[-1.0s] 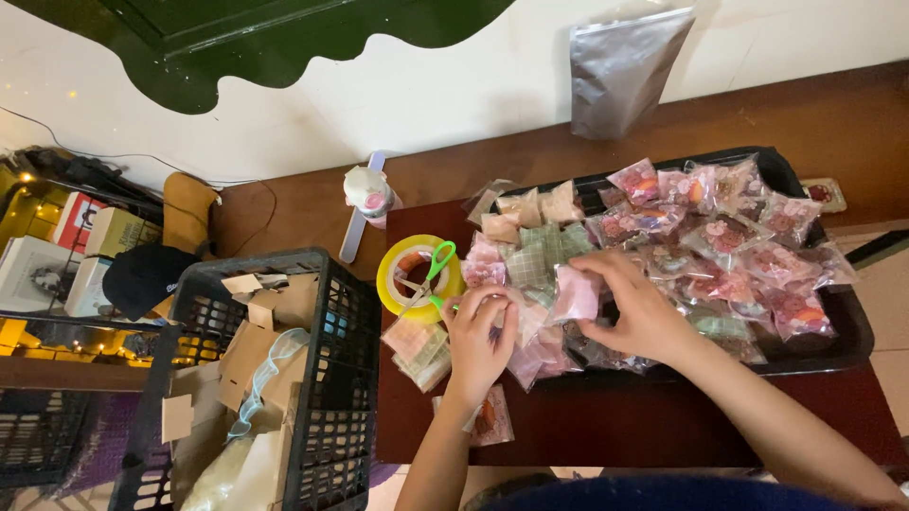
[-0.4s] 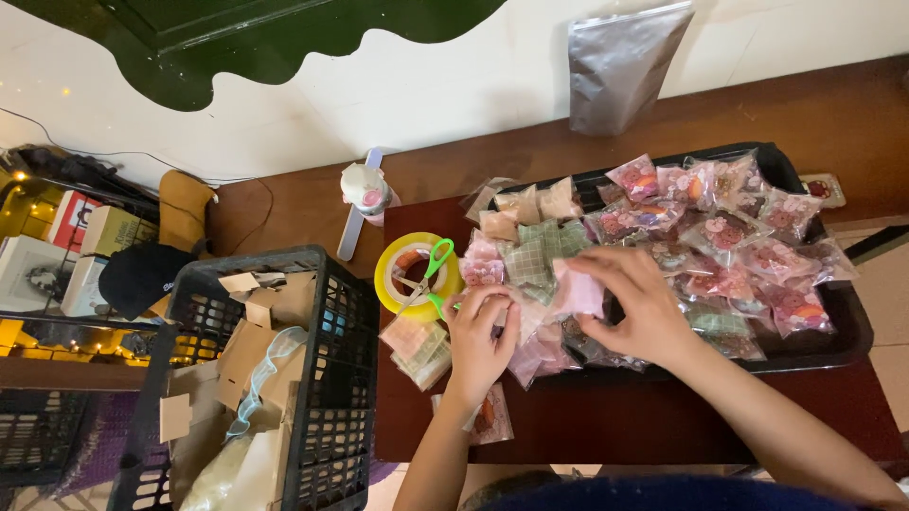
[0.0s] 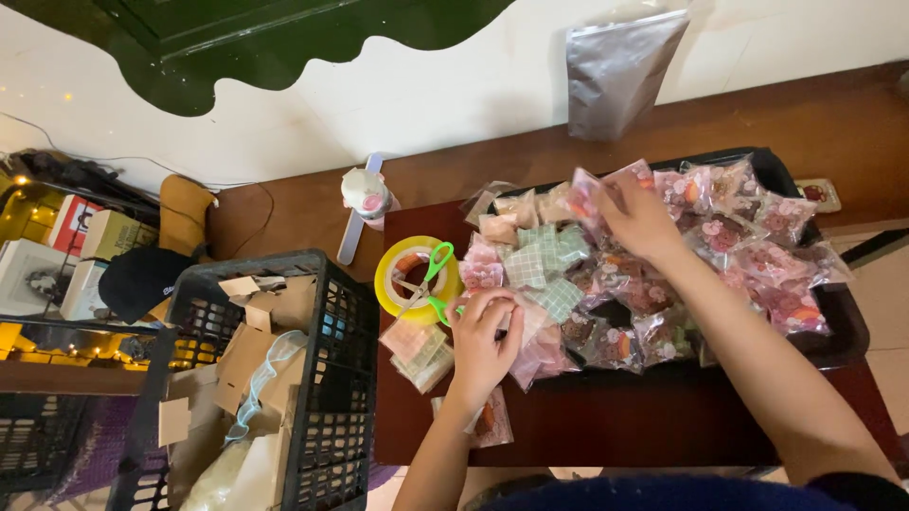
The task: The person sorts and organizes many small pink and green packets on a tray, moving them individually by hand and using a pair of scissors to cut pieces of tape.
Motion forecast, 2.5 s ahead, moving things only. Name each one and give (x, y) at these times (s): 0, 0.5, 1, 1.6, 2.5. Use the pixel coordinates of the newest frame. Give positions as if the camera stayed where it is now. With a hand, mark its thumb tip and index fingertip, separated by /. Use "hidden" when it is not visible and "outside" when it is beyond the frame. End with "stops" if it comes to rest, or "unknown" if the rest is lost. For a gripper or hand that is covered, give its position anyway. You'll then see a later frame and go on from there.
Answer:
small pink packet: (615, 271) hidden hidden (612, 258) (531, 299)
right hand: (597, 196)/(603, 188) (593, 281)/(591, 272) (607, 299)/(598, 277) (631, 255)/(628, 249) (556, 310)/(546, 290)

